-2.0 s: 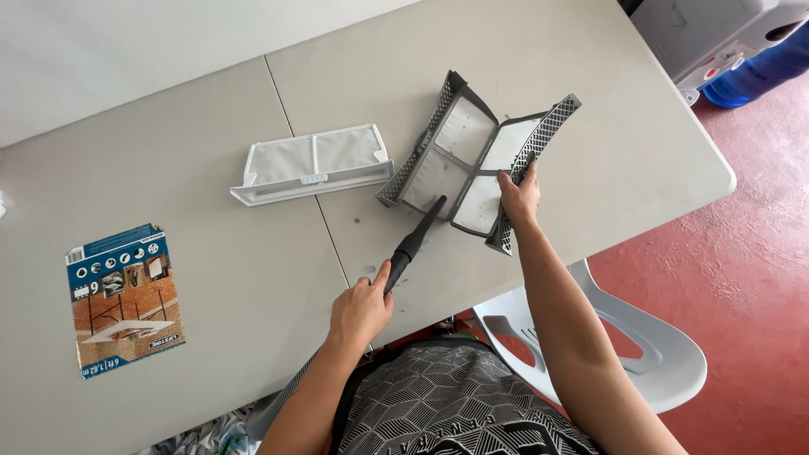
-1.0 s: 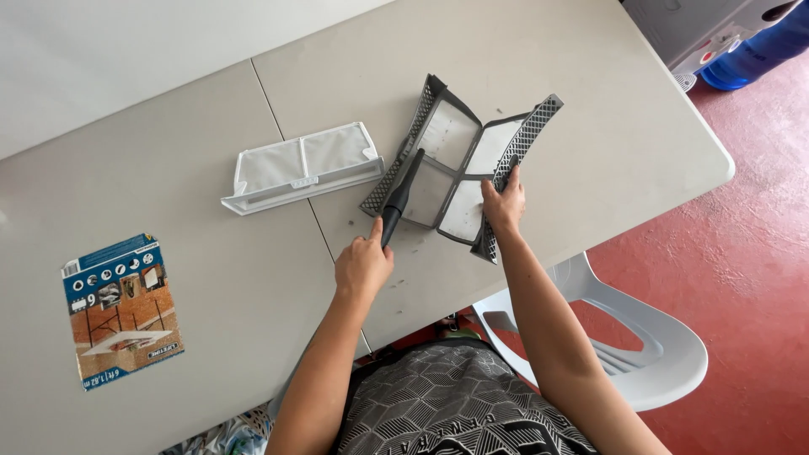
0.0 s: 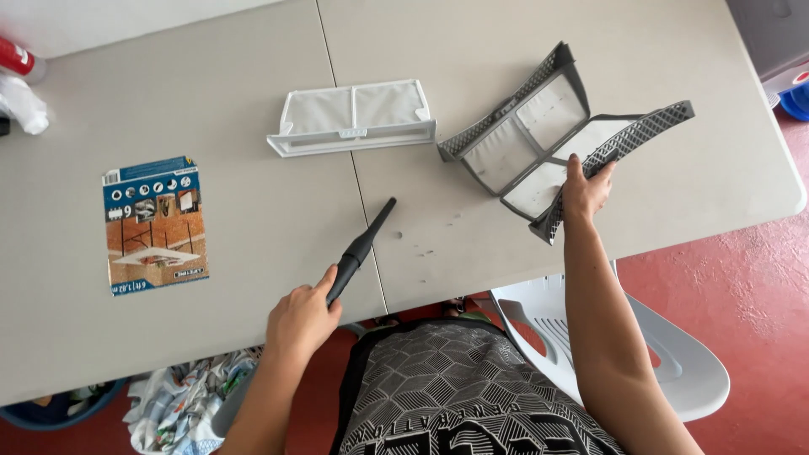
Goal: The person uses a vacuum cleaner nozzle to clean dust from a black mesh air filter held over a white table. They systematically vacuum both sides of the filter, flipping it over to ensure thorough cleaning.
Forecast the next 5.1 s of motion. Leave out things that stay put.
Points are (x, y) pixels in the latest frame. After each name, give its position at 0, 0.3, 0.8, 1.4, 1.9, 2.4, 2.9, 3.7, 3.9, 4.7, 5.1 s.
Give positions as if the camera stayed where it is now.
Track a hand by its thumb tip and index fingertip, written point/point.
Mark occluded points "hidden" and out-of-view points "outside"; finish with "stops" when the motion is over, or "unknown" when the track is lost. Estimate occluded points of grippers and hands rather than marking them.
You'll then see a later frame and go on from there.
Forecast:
black-framed hinged mesh filter: (549, 154) (555, 156) (572, 159) (561, 152) (526, 148) (519, 151) (597, 170) (603, 191) (620, 201) (644, 222) (694, 241)
black vacuum nozzle with hose: (360, 246) (375, 265) (438, 220) (380, 318) (319, 333) (339, 260) (423, 213) (439, 169) (500, 155) (408, 65) (585, 162)
left hand: (333, 302)/(333, 272) (347, 321)/(348, 285) (410, 268)/(413, 238) (339, 373)/(348, 332) (285, 410)/(290, 360) (316, 314)/(318, 277) (391, 255)/(399, 227) (416, 213)/(413, 184) (476, 190)/(473, 164) (413, 101)/(394, 93) (556, 196)/(551, 171)
right hand: (571, 157)/(614, 161) (583, 159)/(623, 167) (602, 166)/(636, 177) (599, 167)/(631, 172) (563, 160)/(592, 150) (554, 162)/(592, 160) (632, 190)/(664, 198) (632, 211)/(673, 219) (650, 222)/(696, 227) (681, 256)/(730, 249) (726, 277)/(789, 279)

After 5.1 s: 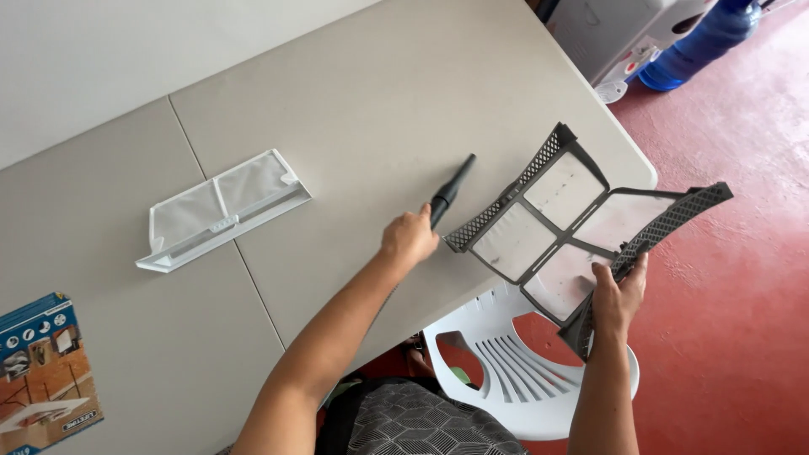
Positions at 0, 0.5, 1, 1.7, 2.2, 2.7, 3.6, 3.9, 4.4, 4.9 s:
black-framed hinged mesh filter: (566, 236) (493, 217) (430, 213) (420, 214) (415, 216) (407, 220) (395, 223) (401, 220) stops
black vacuum nozzle with hose: (446, 193) (398, 231) (365, 238) (379, 227) (373, 213) (373, 189) (387, 212) (383, 233) (377, 243) (371, 233)
left hand: (429, 232)/(423, 207) (372, 289)/(369, 254) (347, 294)/(349, 262) (358, 273)/(360, 247) (358, 261)/(355, 233) (359, 233)/(355, 210) (373, 254)/(369, 229) (360, 280)/(360, 253) (356, 279)/(350, 256) (354, 263)/(350, 244)
right hand: (599, 264)/(649, 251) (522, 234)/(561, 216) (450, 228)/(484, 203) (436, 229)/(475, 215) (431, 232)/(468, 216) (427, 235)/(461, 215) (416, 235)/(449, 211) (424, 232)/(456, 208) (429, 239)/(457, 209) (428, 238)/(456, 206)

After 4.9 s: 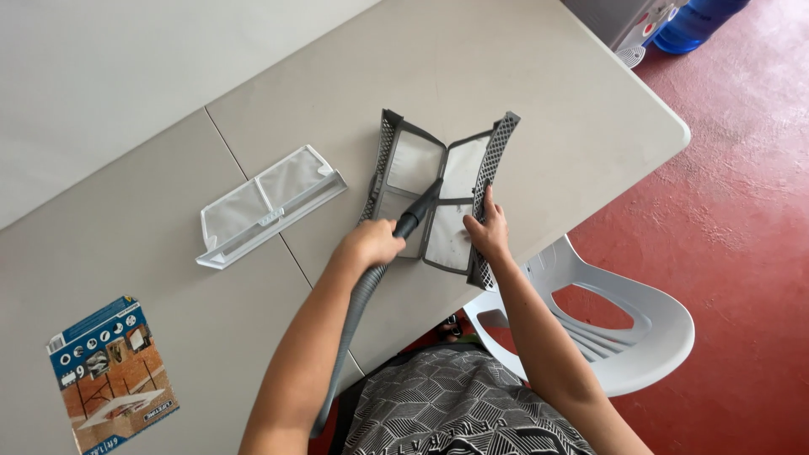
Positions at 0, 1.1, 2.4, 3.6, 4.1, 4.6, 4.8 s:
black-framed hinged mesh filter: (436, 200) (432, 202) (432, 203) (434, 201) (434, 199) (437, 180) (425, 180)
black vacuum nozzle with hose: (413, 214) (415, 178) (408, 206) (375, 217) (395, 247) (360, 260) (353, 270)
left hand: (402, 243)/(393, 228) (408, 205)/(398, 204) (398, 236)/(388, 238) (367, 260)/(350, 242) (379, 287)/(369, 266) (338, 305)/(328, 280) (321, 309)/(319, 284)
right hand: (465, 219)/(488, 185) (460, 217)/(482, 183) (459, 216)/(485, 188) (457, 213)/(489, 187) (457, 209)/(489, 184) (461, 212)/(491, 176) (462, 202)/(477, 157)

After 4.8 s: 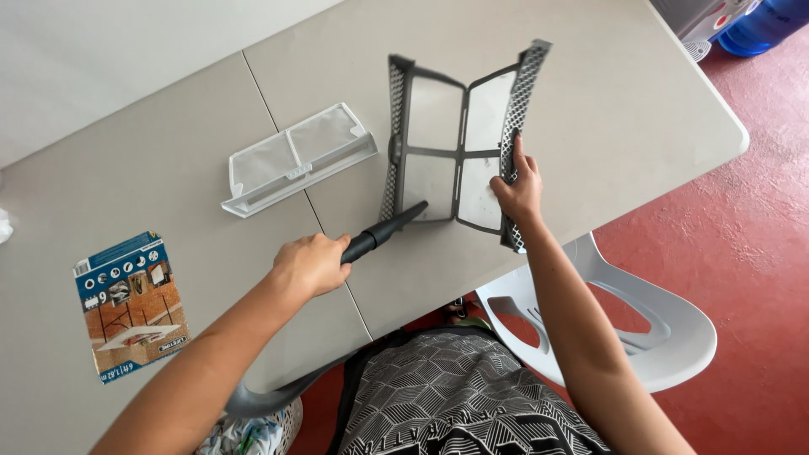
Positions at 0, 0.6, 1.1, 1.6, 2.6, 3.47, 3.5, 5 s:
black-framed hinged mesh filter: (460, 153) (440, 156) (450, 163) (463, 167) (458, 164) (456, 164) (456, 164) (464, 157)
black vacuum nozzle with hose: (378, 234) (386, 249) (423, 244) (407, 238) (424, 204) (429, 202) (431, 198) (412, 239)
left hand: (342, 268)/(342, 243) (348, 283)/(345, 261) (386, 274)/(386, 261) (375, 273)/(377, 253) (401, 244)/(399, 222) (416, 239)/(400, 230) (419, 233)/(404, 225) (388, 282)/(377, 264)
right hand: (495, 180)/(519, 136) (475, 171)/(484, 121) (475, 173)/(494, 132) (480, 172)/(513, 143) (482, 175)/(517, 154) (488, 187)/(517, 163) (487, 188)/(516, 164) (496, 177)/(526, 157)

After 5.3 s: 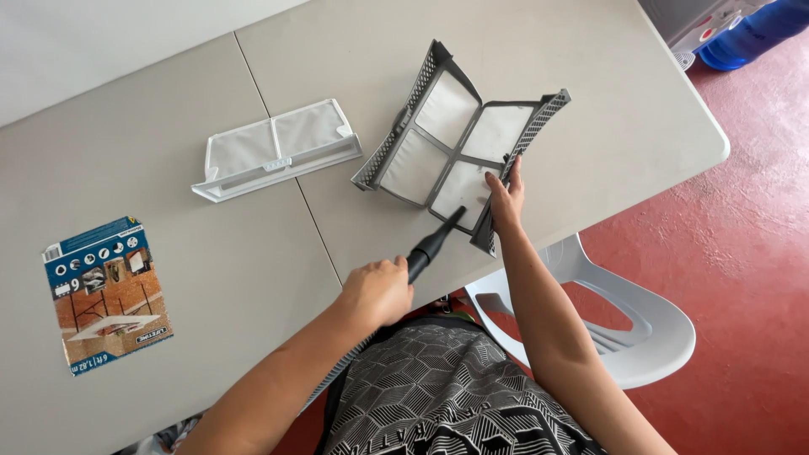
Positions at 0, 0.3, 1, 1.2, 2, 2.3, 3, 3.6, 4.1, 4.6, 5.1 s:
black-framed hinged mesh filter: (455, 154) (457, 154) (454, 157) (454, 158) (452, 160) (452, 159) (441, 168) (439, 165) (432, 177) stops
black vacuum nozzle with hose: (430, 245) (422, 241) (423, 220) (450, 234) (432, 203) (427, 211) (436, 177) (427, 174) (438, 158) (464, 157) (424, 159)
left hand: (408, 291)/(396, 269) (398, 283)/(388, 262) (402, 268)/(394, 243) (425, 281)/(422, 256) (411, 246)/(406, 224) (409, 257)/(403, 234) (419, 210)/(409, 207) (413, 208)/(399, 203) (422, 193)/(411, 175) (444, 197)/(435, 173) (409, 200)/(398, 180)
right hand: (490, 172)/(519, 155) (489, 171)/(521, 153) (486, 175)/(517, 159) (489, 175)/(518, 162) (487, 185)/(505, 181) (482, 190)/(517, 183) (468, 196)/(505, 177) (467, 183)/(504, 168) (468, 192)/(501, 172) (465, 197)/(494, 177) (470, 194)/(498, 169)

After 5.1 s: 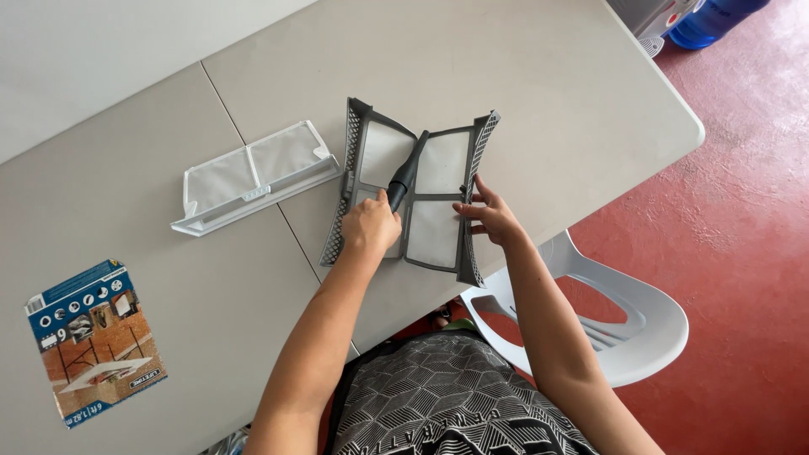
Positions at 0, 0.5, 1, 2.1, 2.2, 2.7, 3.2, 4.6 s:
black-framed hinged mesh filter: (411, 196) (411, 195) (406, 195) (390, 208) (393, 204) (387, 204) (391, 204) (407, 195)
black vacuum nozzle with hose: (403, 176) (419, 230) (409, 193) (445, 182) (449, 181) (448, 181) (444, 188) (422, 226)
left hand: (393, 218)/(380, 199) (397, 277)/(389, 250) (396, 236)/(386, 212) (433, 218)/(423, 212) (434, 217)/(425, 212) (441, 217)/(427, 215) (433, 223)/(421, 215) (396, 276)/(392, 245)
right hand: (453, 206)/(479, 176) (460, 212)/(479, 183) (454, 216)/(473, 185) (444, 230)/(460, 194) (445, 228)/(461, 195) (440, 227)/(456, 194) (442, 232)/(460, 195) (475, 220)/(474, 169)

